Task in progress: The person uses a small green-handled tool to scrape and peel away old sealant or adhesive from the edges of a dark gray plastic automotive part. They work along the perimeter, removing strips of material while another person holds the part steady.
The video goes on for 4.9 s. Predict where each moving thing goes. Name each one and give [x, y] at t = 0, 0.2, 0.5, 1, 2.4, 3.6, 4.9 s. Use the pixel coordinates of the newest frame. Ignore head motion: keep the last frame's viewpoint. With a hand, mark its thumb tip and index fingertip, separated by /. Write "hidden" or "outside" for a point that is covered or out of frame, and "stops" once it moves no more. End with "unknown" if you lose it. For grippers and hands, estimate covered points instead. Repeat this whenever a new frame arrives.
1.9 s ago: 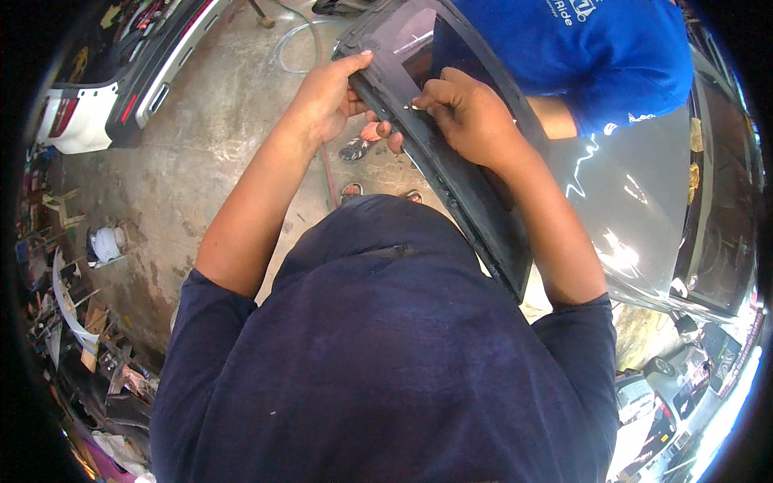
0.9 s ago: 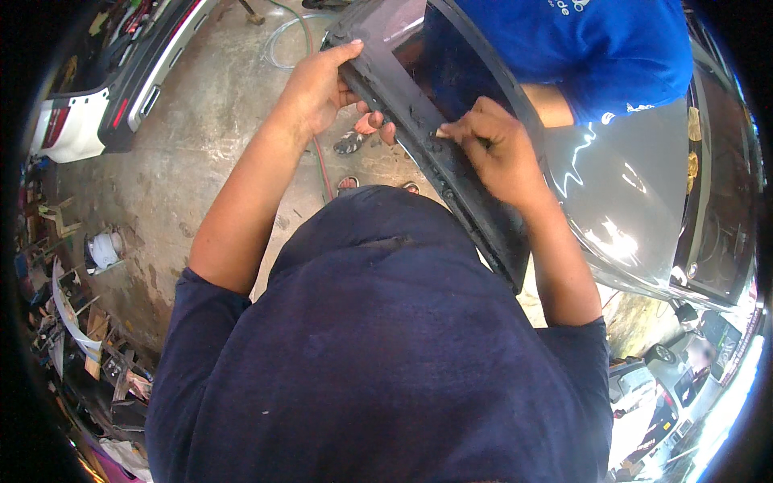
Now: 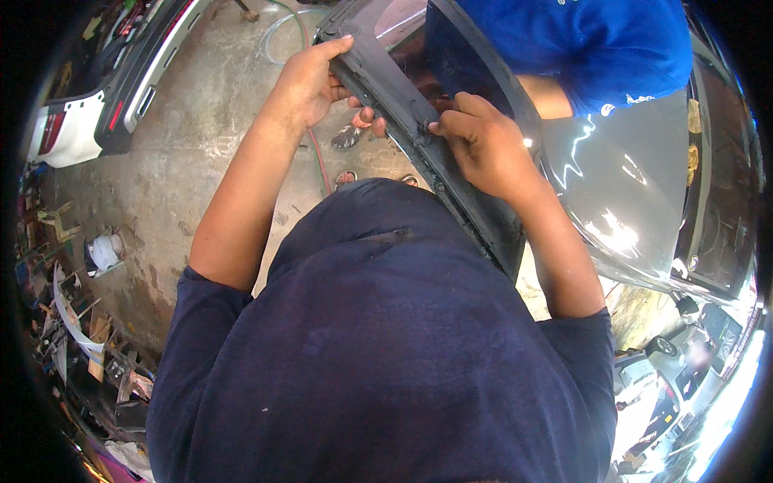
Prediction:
green-handled utility knife: [444, 128] [452, 135] [456, 137] [445, 137] [527, 188] [502, 143] [454, 127]
dark gray framed car quarter window: [444, 94] [445, 94] [445, 95] [446, 94] [448, 107] [459, 100] [459, 106]
left hand: [348, 39]/[359, 50] [348, 40]/[359, 50] [350, 39]/[360, 52] [349, 37]/[359, 48] [450, 186]/[456, 175] [462, 158]/[446, 142] [428, 115]/[433, 124]
right hand: [453, 137]/[441, 129] [453, 138]/[451, 137] [459, 137]/[451, 136] [456, 144]/[443, 137] [531, 195]/[531, 180] [513, 156]/[493, 129] [475, 130]/[449, 122]

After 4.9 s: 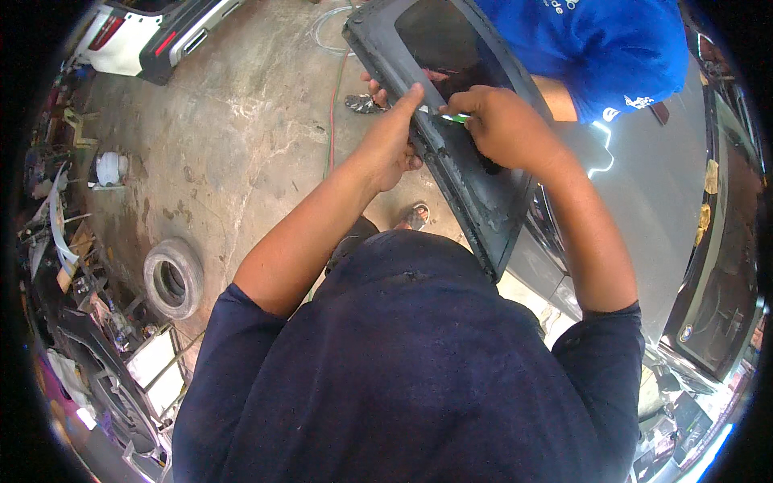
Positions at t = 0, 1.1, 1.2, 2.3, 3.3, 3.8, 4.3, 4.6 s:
green-handled utility knife: [452, 116] [453, 107] [452, 109] [459, 122] [461, 113] [466, 111] [470, 136] [460, 109]
left hand: [427, 97]/[433, 112] [422, 96]/[422, 105] [421, 97]/[421, 106] [418, 83]/[424, 99] [417, 76]/[422, 91] stops
right hand: [472, 123]/[448, 111] [476, 113]/[444, 103] [476, 115]/[443, 104] [476, 130]/[452, 115] [483, 118]/[455, 108] [482, 122]/[457, 106] [491, 140]/[463, 129] [481, 120]/[454, 106]

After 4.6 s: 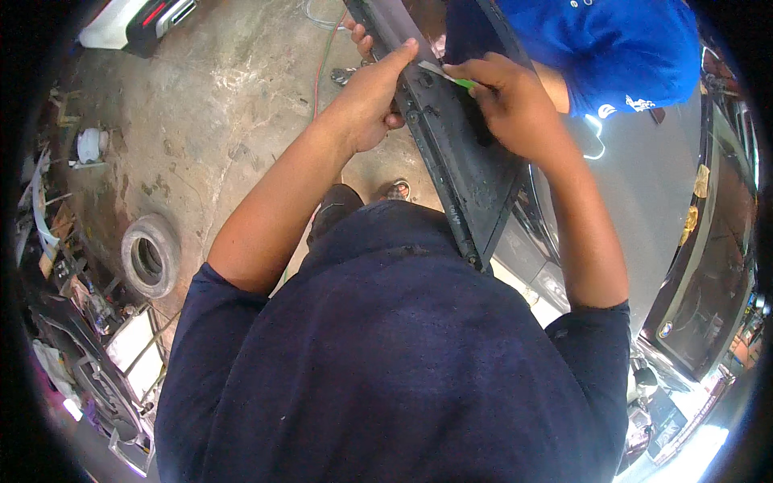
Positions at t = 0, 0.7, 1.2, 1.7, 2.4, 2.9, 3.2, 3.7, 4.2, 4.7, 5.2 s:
green-handled utility knife: [455, 80] [454, 82] [481, 130] [526, 127] [449, 85] [439, 82] [442, 85] [454, 111] [451, 103] [450, 111] [450, 128]
dark gray framed car quarter window: [457, 70] [456, 73] [459, 73] [470, 78] [458, 78] [458, 81] [457, 80] [456, 83] [454, 86] stops
left hand: [413, 44]/[420, 64] [411, 46]/[416, 63] [414, 66]/[378, 59] [445, 204]/[459, 156] [401, 95]/[403, 68] [448, 128]/[439, 125] [450, 128]/[448, 127] [449, 134]/[444, 129] [447, 131]/[443, 124] [447, 138]/[445, 129] [443, 149]/[443, 131]
right hand: [477, 93]/[450, 76] [473, 92]/[448, 79] [501, 144]/[478, 117] [531, 150]/[525, 122] [465, 89]/[455, 83] [460, 83]/[447, 75] [465, 88]/[451, 81] [472, 115]/[465, 108] [465, 106]/[455, 100] [468, 117]/[461, 110] [473, 135]/[465, 129]

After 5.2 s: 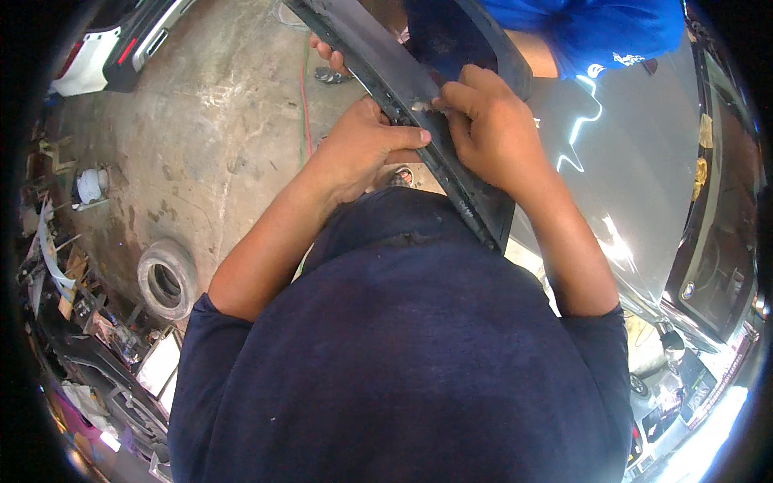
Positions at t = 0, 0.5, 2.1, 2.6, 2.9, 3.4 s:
green-handled utility knife: [434, 109] [445, 110] [560, 165] [548, 174] [528, 181] [503, 195]
dark gray framed car quarter window: [426, 68] [425, 70] [449, 56] [459, 60] [439, 60] [431, 59]
left hand: [429, 132]/[428, 113] [429, 132]/[428, 112] [481, 192]/[486, 162] [461, 156]/[464, 153] [362, 48]/[364, 36] [430, 151]/[436, 154]
right hand: [458, 112]/[449, 107] [464, 112]/[457, 107] [552, 163]/[548, 152] [547, 182]/[543, 164] [531, 198]/[527, 173] [510, 213]/[508, 194]

